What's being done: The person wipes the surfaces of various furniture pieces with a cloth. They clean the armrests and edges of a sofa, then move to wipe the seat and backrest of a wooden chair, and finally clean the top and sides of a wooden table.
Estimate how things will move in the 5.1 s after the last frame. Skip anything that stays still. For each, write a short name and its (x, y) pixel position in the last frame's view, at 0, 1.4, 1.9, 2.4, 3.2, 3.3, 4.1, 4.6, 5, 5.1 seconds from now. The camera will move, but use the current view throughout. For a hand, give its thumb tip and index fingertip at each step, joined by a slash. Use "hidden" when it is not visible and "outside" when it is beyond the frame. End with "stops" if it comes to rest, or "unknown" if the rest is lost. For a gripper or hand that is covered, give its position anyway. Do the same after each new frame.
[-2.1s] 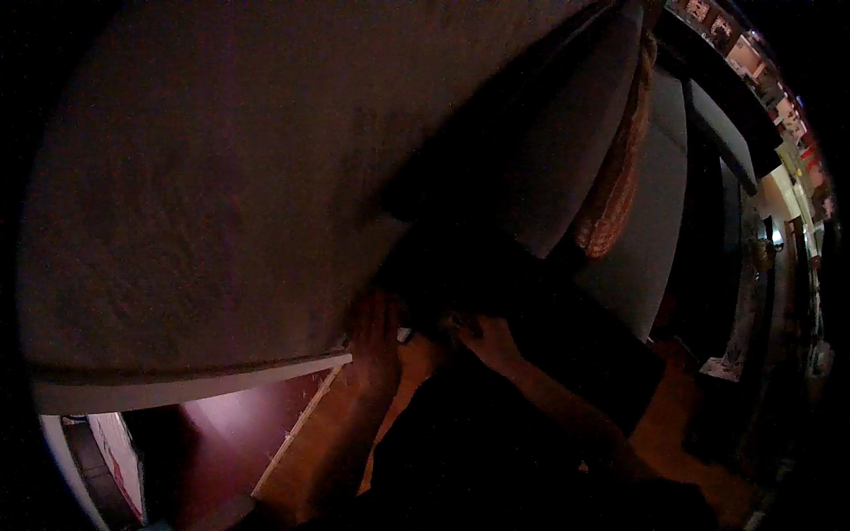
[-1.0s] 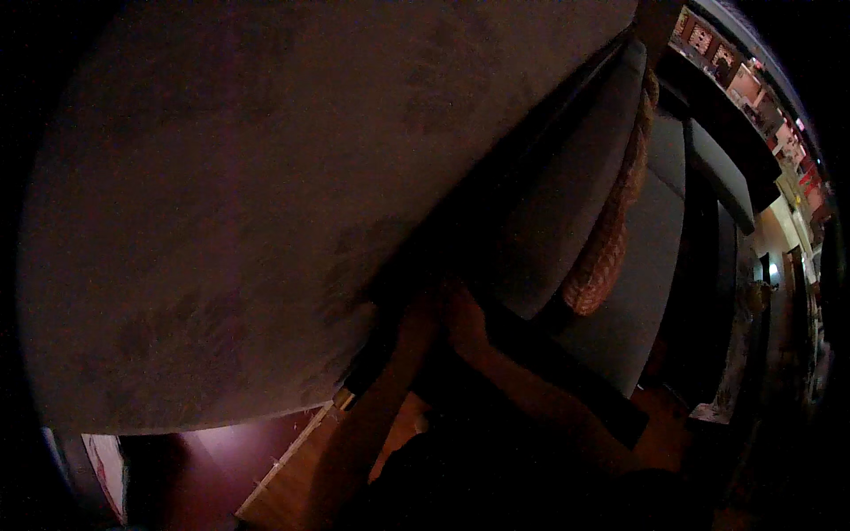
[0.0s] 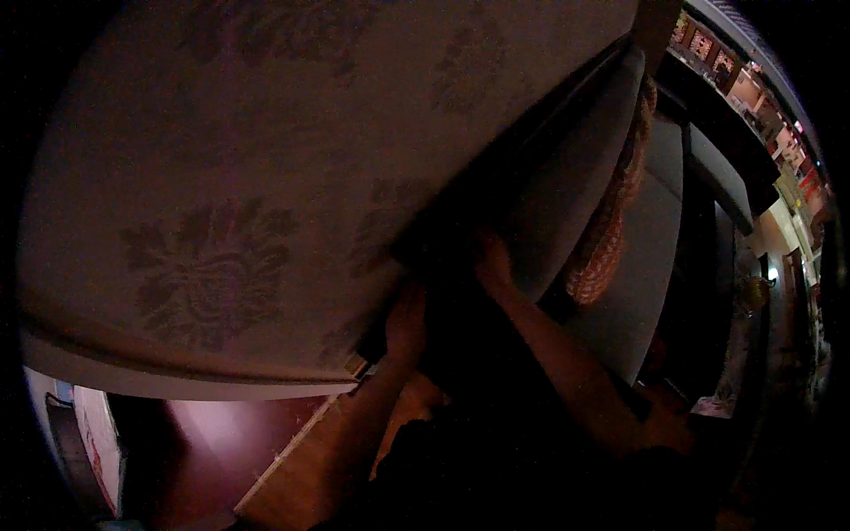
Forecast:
tan cleaning cloth: hidden (391, 264) (434, 200) (438, 203) hidden hidden (430, 225) (408, 397) (343, 491) (325, 500)
tan cleaning cloth: hidden (442, 260) (477, 176) (477, 188) (524, 139) (519, 138) (474, 203) (416, 363) (320, 458) (305, 465)
left hand: (417, 308)/(423, 286) (383, 300)/(380, 265) (451, 212)/(452, 197) (456, 225)/(455, 205) (503, 170)/(504, 155) (500, 171)/(501, 155) (446, 245)/(446, 220) (410, 400)/(409, 389) (320, 491)/(329, 476) (303, 505)/(311, 488)
right hand: (469, 245)/(471, 228) (456, 266)/(447, 244) (462, 194)/(455, 176) (461, 206)/(454, 184) (508, 150)/(509, 139) (508, 152)/(509, 141) (459, 221)/(456, 204) (408, 370)/(403, 362) (323, 456)/(320, 455) (305, 463)/(302, 463)

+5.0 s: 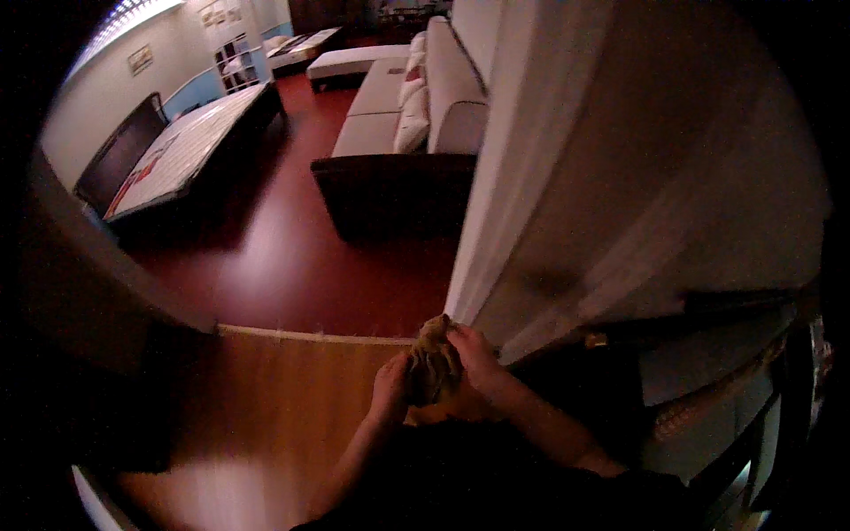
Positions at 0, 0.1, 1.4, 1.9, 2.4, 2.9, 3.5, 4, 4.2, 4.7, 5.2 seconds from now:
tan cleaning cloth: (424, 374) (400, 366) (332, 186) (339, 142) (351, 130) (364, 115) (356, 155) (350, 156) (341, 157) (349, 155) (398, 157)
tan cleaning cloth: (440, 332) (418, 324) (349, 169) (366, 129) (368, 129) (380, 112) (377, 144) (369, 154) (361, 154) (368, 152) (415, 149)
left hand: (408, 355)/(423, 353) (377, 350)/(396, 345) (321, 178)/(337, 178) (331, 137)/(342, 140) (343, 127)/(354, 132) (351, 118)/(354, 117) (366, 159)/(365, 148) (360, 163)/(360, 150) (351, 165)/(352, 153) (361, 162)/(359, 154) (409, 158)/(411, 151)
right hand: (450, 331)/(439, 330) (424, 322)/(414, 321) (341, 171)/(345, 173) (360, 130)/(367, 134) (363, 128)/(366, 130) (377, 114)/(377, 111) (373, 141)/(377, 145) (362, 159)/(365, 151) (350, 160)/(355, 152) (359, 156)/(363, 149) (408, 152)/(414, 149)

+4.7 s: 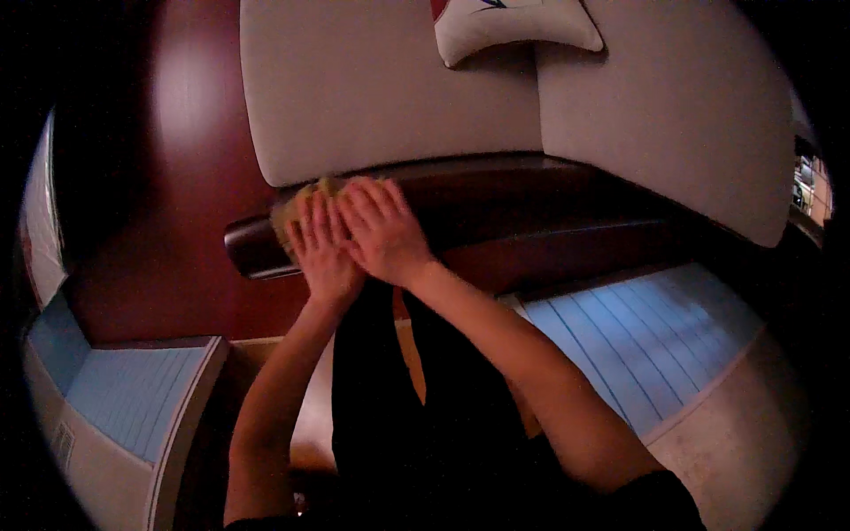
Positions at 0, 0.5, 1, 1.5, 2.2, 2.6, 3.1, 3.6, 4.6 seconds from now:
tan cleaning cloth: (311, 218) (461, 193) (357, 208) (270, 218) (444, 172) (574, 186) (567, 204) (559, 222) (384, 239)
tan cleaning cloth: (368, 203) (519, 189) (414, 186) (322, 192) (512, 158) hidden hidden hidden (445, 219)
left hand: (358, 235)/(334, 199) (498, 213)/(497, 171) (393, 223)/(386, 183) (310, 229)/(295, 193) (481, 204)/(478, 157) (597, 220)/(606, 196) (654, 191)/(656, 178) (587, 250)/(605, 226) (409, 277)/(416, 243)
right hand: (348, 240)/(347, 200) (499, 205)/(509, 171) (391, 219)/(395, 180) (301, 237)/(300, 197) (484, 207)/(492, 160) (598, 223)/(606, 194) (643, 197)/(653, 188) (588, 251)/(610, 225) (447, 273)/(429, 230)

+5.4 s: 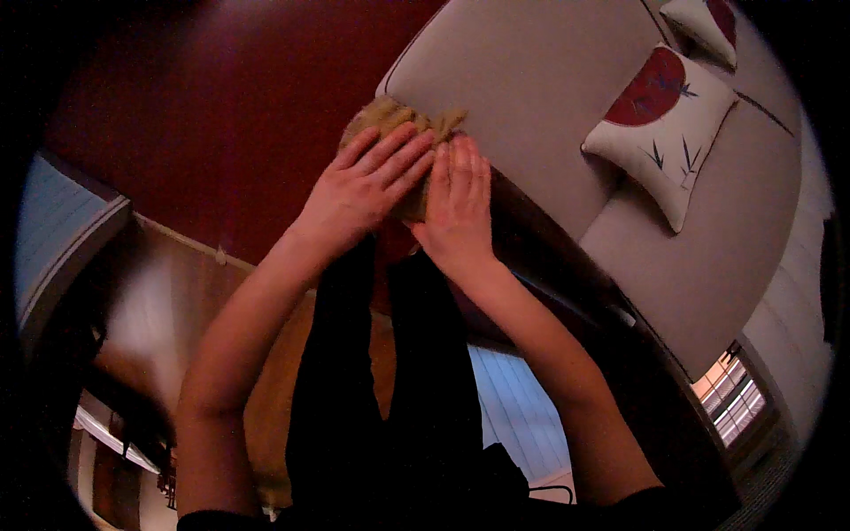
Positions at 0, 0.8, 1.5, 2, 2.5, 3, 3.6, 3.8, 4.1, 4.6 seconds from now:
tan cleaning cloth: (385, 139) (488, 210) (548, 250) (517, 230) (567, 264) (567, 264) (561, 267) (564, 268) (545, 257) (452, 181)
tan cleaning cloth: (442, 157) (528, 240) (574, 261) (546, 265) (576, 302) (570, 305) (593, 308) (584, 301) (577, 298) (537, 233)
left hand: (391, 193)/(429, 152) (491, 258)/(524, 226) (539, 286)/(566, 262) (509, 262)/(544, 239) (554, 290)/(585, 275) (553, 289)/(582, 274) (551, 290)/(580, 275) (559, 296)/(584, 278) (542, 291)/(572, 269) (466, 222)/(493, 184)
right hand: (410, 212)/(442, 146) (491, 274)/(535, 224) (532, 294)/(571, 259) (541, 289)/(553, 269) (581, 320)/(586, 317) (547, 313)/(568, 291) (584, 302)/(600, 296) (565, 296)/(587, 280) (548, 291)/(571, 269) (479, 223)/(503, 181)

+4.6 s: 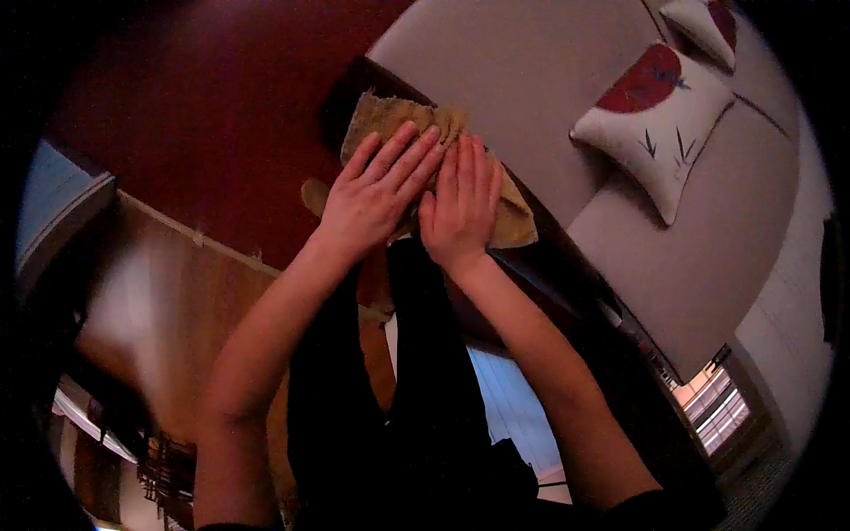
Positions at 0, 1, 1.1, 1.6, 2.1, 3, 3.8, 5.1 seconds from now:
tan cleaning cloth: (394, 143) (303, 78) (290, 61) hidden hidden hidden hidden hidden
tan cleaning cloth: (489, 202) (368, 82) (346, 66) hidden hidden hidden hidden hidden
left hand: (410, 187)/(438, 146) (325, 84)/(337, 75) (315, 65)/(326, 60) unknown
right hand: (426, 191)/(451, 145) (345, 47)/(352, 48) (333, 37)/(337, 43) unknown

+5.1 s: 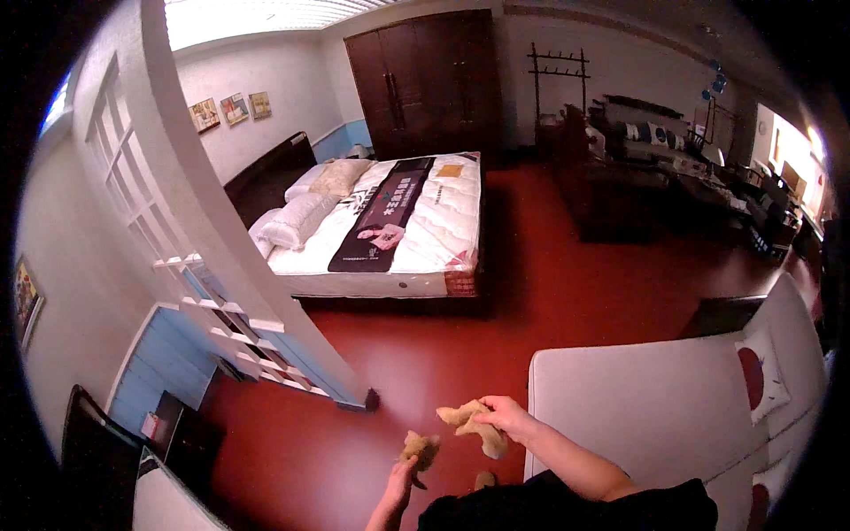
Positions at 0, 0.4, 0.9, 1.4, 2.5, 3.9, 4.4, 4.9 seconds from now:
tan cleaning cloth: (420, 453) (446, 351) (502, 235) (564, 217) (688, 232) (716, 308) (726, 307) (710, 309)
tan cleaning cloth: (475, 425) (492, 328) (528, 261) (589, 233) (687, 254) (709, 313) (718, 313) (697, 310)
left hand: (415, 458)/(425, 454) (429, 336)/(438, 339) (496, 226)/(508, 235) (567, 221)/(572, 216) (693, 228)/(693, 238) (711, 308)/(718, 315) (719, 308)/(726, 314) (704, 304)/(709, 312)
right hand: (475, 424)/(470, 415) (492, 318)/(488, 315) (528, 253)/(529, 256) (593, 224)/(592, 229) (692, 254)/(692, 261) (703, 301)/(713, 314) (712, 302)/(721, 313) (689, 300)/(702, 311)

